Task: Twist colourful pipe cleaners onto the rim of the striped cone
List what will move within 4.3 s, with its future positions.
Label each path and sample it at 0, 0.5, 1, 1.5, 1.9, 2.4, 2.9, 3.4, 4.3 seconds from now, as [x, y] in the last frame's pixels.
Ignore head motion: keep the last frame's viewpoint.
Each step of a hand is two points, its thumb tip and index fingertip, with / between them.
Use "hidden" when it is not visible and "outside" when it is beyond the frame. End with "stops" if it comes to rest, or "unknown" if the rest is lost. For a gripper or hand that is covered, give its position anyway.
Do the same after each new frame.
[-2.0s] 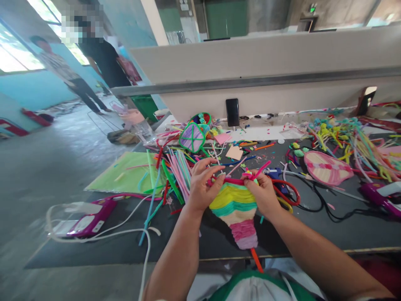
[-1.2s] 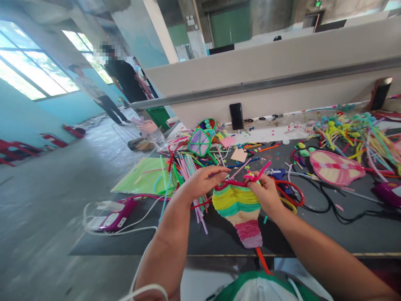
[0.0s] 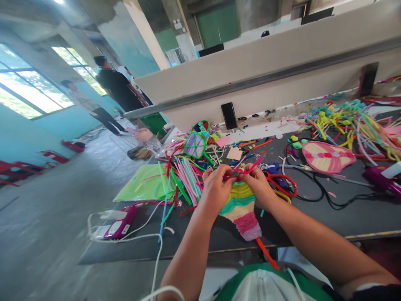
striped woven pipe-cleaner cone: [241, 206] [244, 207] [242, 206] [240, 215] [243, 216] [239, 215] [242, 212] [240, 213] [236, 214]
left hand: [234, 178]/[234, 174] [238, 185]/[239, 183] [236, 182]/[239, 181] [234, 189]/[240, 186] [235, 191]/[241, 186] [231, 188]/[235, 183] [234, 189]/[237, 187] [230, 190]/[232, 189] [220, 188]/[225, 184]
right hand: [239, 175]/[243, 174] [241, 174]/[240, 173] [241, 171]/[243, 177] [236, 180]/[242, 183] [236, 180]/[241, 181] [234, 180]/[236, 182] [235, 178]/[237, 182] [233, 184]/[233, 183] [230, 182]/[230, 184]

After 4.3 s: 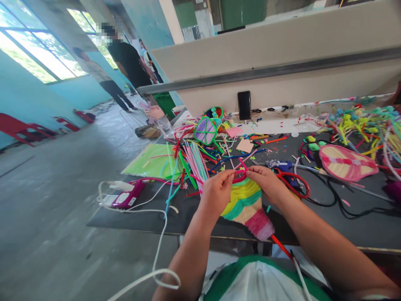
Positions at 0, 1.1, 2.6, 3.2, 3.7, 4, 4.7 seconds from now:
striped woven pipe-cleaner cone: [246, 205] [241, 210] [245, 211] [246, 209] [245, 210] [243, 212] [243, 214]
left hand: [233, 176]/[237, 174] [239, 171]/[243, 173] [234, 185]/[231, 189] [236, 181]/[232, 183] [242, 182]/[240, 171] [240, 176]/[237, 177] [239, 182]/[235, 176]
right hand: [244, 172]/[242, 175] [243, 178]/[242, 180] [243, 177]/[241, 180] [243, 177]/[239, 179] [243, 178]/[240, 180] [242, 180]/[238, 182] [239, 181]/[236, 183]

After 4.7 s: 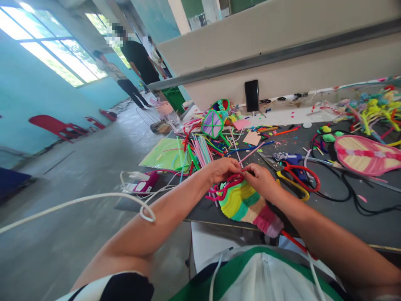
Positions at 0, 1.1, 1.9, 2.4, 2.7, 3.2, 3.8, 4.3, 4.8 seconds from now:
striped woven pipe-cleaner cone: [247, 205] [246, 205] [244, 211] [243, 206] [245, 206] [247, 214] [248, 210] [245, 211] [248, 188]
left hand: [243, 174]/[240, 168] [233, 178]/[241, 177] [242, 176]/[238, 174] [236, 169]/[236, 166] [240, 178]/[241, 177] [244, 182]/[234, 187] [238, 182]/[237, 181] [240, 181]/[233, 186] [189, 152]/[190, 152]
right hand: [243, 174]/[241, 175] [244, 173]/[245, 175] [241, 179]/[240, 181] [241, 175]/[242, 176] [241, 174]/[243, 176] [241, 179]/[241, 181] [243, 177]/[242, 179] [241, 177]/[241, 179] [254, 158]/[256, 159]

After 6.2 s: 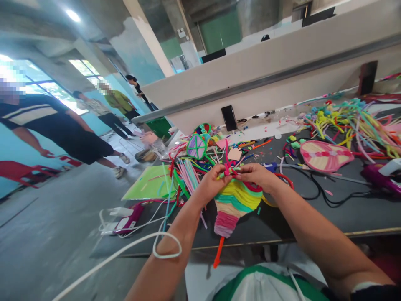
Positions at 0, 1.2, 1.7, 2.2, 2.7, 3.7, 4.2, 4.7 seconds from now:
striped woven pipe-cleaner cone: [236, 201] [232, 209] [231, 210] [230, 214] [232, 214] [230, 217] [234, 217] [234, 221]
left hand: [232, 177]/[230, 172] [228, 180]/[227, 179] [227, 180]/[227, 177] [226, 181]/[224, 180] [219, 171]/[215, 163] [224, 189]/[219, 187] [225, 191]/[223, 188] [225, 190]/[222, 189]
right hand: [236, 177]/[235, 178] [230, 183]/[230, 181] [231, 184]/[232, 181] [229, 194]/[227, 194] [230, 193]/[229, 193] [227, 192]/[226, 187] [230, 194]/[228, 193] [229, 198]/[226, 195]

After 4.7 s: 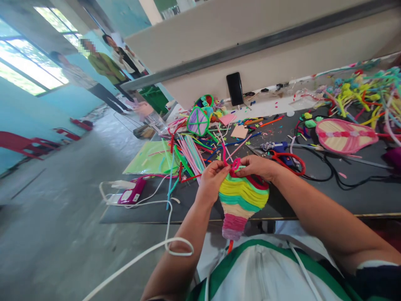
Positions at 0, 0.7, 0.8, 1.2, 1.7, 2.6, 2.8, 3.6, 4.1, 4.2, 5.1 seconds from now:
striped woven pipe-cleaner cone: [241, 199] [242, 202] [242, 202] [244, 203] [245, 203] [244, 206] [242, 205] [240, 205] [231, 199] stops
left hand: [231, 168]/[228, 167] [227, 171]/[225, 169] [229, 174]/[226, 172] [231, 178]/[229, 176] [230, 178]/[231, 173] [230, 180]/[231, 177] [231, 179]/[231, 180] [229, 179]/[229, 178] [220, 173]/[217, 174] [220, 172]/[217, 173] [220, 170]/[221, 169]
right hand: [236, 176]/[233, 173] [237, 181]/[234, 177] [237, 181]/[234, 177] [236, 181]/[235, 178] [236, 181]/[232, 177] [233, 182]/[234, 180] [236, 179]/[234, 176] [239, 176]/[230, 169] [238, 178]/[234, 171] [234, 175]/[234, 170] [232, 166]/[234, 166]

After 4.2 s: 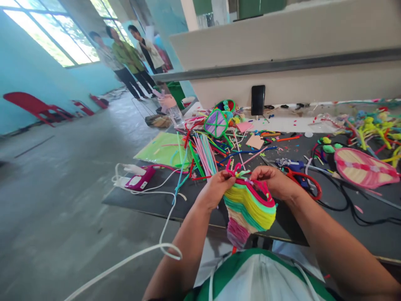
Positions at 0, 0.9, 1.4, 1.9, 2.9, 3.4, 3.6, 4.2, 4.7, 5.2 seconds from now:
striped woven pipe-cleaner cone: [246, 209] [248, 209] [249, 210] [250, 209] [251, 214] [250, 214] [248, 211] [247, 210] [243, 199] [248, 204]
left hand: [239, 179]/[234, 179] [239, 177]/[238, 176] [240, 179]/[237, 180] [245, 180]/[239, 180] [241, 183]/[237, 182] [244, 183]/[239, 183] [243, 182]/[238, 183] [241, 180]/[240, 183] [233, 172]/[231, 173] [251, 174]/[245, 174]
right hand: [254, 186]/[253, 180] [256, 176]/[255, 177] [249, 182]/[250, 183] [255, 173]/[257, 167] [254, 187]/[251, 170] [251, 185]/[249, 168] [256, 178]/[253, 170] [253, 181]/[252, 185] [276, 155]/[271, 153] [254, 178]/[250, 177]

